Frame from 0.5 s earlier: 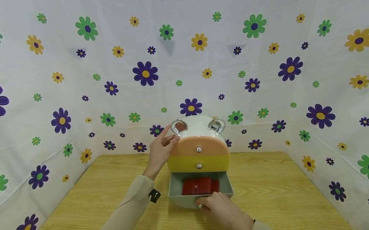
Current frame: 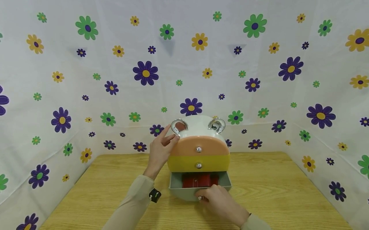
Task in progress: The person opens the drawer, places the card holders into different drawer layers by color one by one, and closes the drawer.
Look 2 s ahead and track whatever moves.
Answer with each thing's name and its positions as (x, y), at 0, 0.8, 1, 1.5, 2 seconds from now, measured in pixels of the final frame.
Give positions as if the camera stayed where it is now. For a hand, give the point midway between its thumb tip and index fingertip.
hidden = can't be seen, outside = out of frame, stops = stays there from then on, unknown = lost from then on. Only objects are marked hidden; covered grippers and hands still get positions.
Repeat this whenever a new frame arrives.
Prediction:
gray-green drawer: (194, 191) (194, 183) (194, 181) (193, 179) hidden
right hand: (191, 194) (190, 185) (191, 183) (190, 181) unknown

